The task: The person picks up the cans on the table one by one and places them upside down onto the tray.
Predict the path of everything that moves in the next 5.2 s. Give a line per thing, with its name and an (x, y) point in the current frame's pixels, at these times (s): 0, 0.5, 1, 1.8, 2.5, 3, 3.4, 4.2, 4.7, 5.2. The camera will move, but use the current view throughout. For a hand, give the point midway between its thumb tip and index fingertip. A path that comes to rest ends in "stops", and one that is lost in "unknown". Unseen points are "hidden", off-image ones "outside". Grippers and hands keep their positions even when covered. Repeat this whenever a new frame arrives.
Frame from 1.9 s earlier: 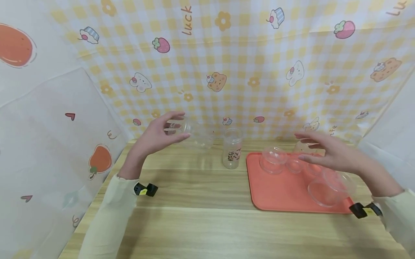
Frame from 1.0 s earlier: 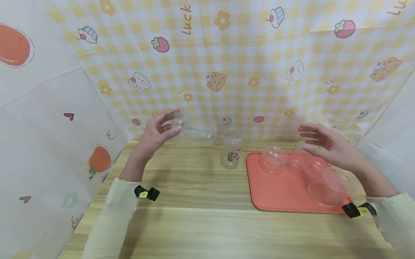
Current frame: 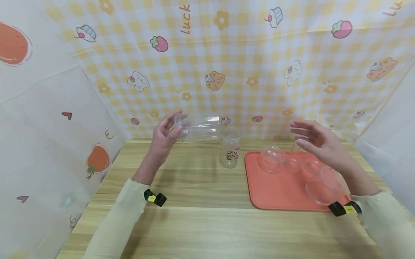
clear plastic jar: (198, 128) (201, 128) (204, 129) (207, 130) (212, 130) (214, 131) (216, 131) (217, 132) (218, 133) (220, 134)
left hand: (178, 119) (182, 120) (185, 121) (189, 121) (193, 120) (195, 120) (196, 121) (197, 122) (198, 124) (200, 125)
right hand: (295, 134) (290, 133) (285, 133) (276, 132) (272, 133) (267, 134) (264, 134) (258, 134) (255, 134) (252, 134)

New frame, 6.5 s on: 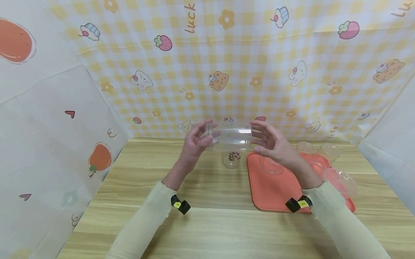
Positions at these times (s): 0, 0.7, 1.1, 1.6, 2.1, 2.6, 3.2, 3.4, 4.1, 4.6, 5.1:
clear plastic jar: (230, 137) (236, 140) (239, 141) (248, 140) (257, 141) (265, 143) (271, 148) (272, 149) (277, 154) (279, 157) (283, 159)
left hand: (210, 128) (217, 131) (218, 133) (215, 131) (213, 128) (216, 127) (227, 126) (232, 127) (241, 136) (241, 139) (240, 140)
right hand: (250, 136) (246, 139) (249, 138) (260, 138) (269, 139) (276, 141) (284, 144) (286, 145) (290, 149) (290, 151) (296, 153)

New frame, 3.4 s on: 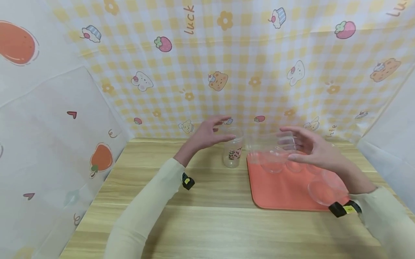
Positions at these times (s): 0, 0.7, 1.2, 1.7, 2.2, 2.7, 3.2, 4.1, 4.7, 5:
clear plastic jar: (271, 147) (276, 153) (277, 155) (282, 157) (289, 164) (292, 172) (294, 175) stops
left hand: (231, 127) (241, 136) stops
right hand: (284, 144) (288, 147) (289, 150) (294, 152) (296, 158) (295, 167) (294, 170) (290, 174) (289, 173) (292, 171)

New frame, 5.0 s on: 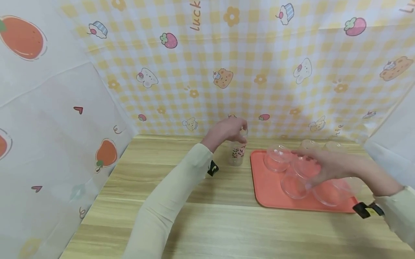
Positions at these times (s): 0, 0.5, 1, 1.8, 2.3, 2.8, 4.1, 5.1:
clear bottle with floral label: (238, 148) (238, 148) (238, 147) (237, 145) (238, 142) (238, 138) (240, 132) (243, 122)
left hand: (244, 137) (244, 136) (245, 136) (243, 132) (242, 128) (239, 124) (229, 118) (219, 113)
right hand: (297, 170) (305, 165) (309, 166) (312, 166) (314, 164) (314, 160) (317, 149) (317, 144)

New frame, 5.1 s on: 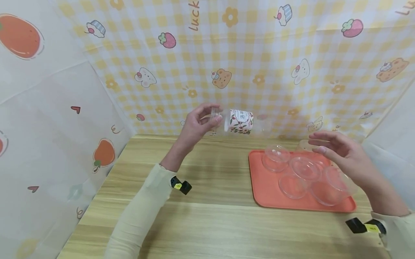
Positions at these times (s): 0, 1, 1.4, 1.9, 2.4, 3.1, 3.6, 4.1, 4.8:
clear bottle with floral label: (241, 122) (244, 123) (246, 124) (248, 125) (252, 128) (257, 131) (259, 132) (263, 134) (266, 137)
left hand: (217, 113) (219, 114) (221, 115) (222, 116) (227, 119) (231, 122) (234, 124) (236, 125) (239, 127)
right hand: (315, 144) (308, 137) (304, 135) (299, 134) (296, 134) (294, 134) (291, 133) (288, 135) (282, 138)

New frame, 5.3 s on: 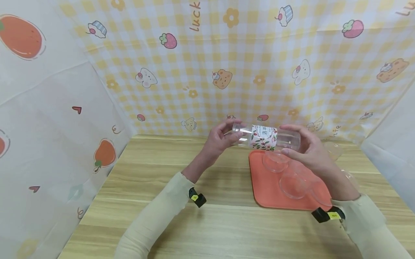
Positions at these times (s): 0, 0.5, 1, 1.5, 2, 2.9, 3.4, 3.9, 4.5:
clear bottle with floral label: (266, 137) (267, 138) (269, 139) (272, 139) (275, 141) (276, 145) (277, 148) (278, 150) (279, 154)
left hand: (239, 128) (232, 129) (227, 134) (221, 138) (218, 141) (209, 147) (205, 152) (200, 154) (196, 156)
right hand: (281, 140) (282, 140) (285, 141) (287, 141) (291, 142) (293, 145) (292, 148) (291, 150) (288, 152)

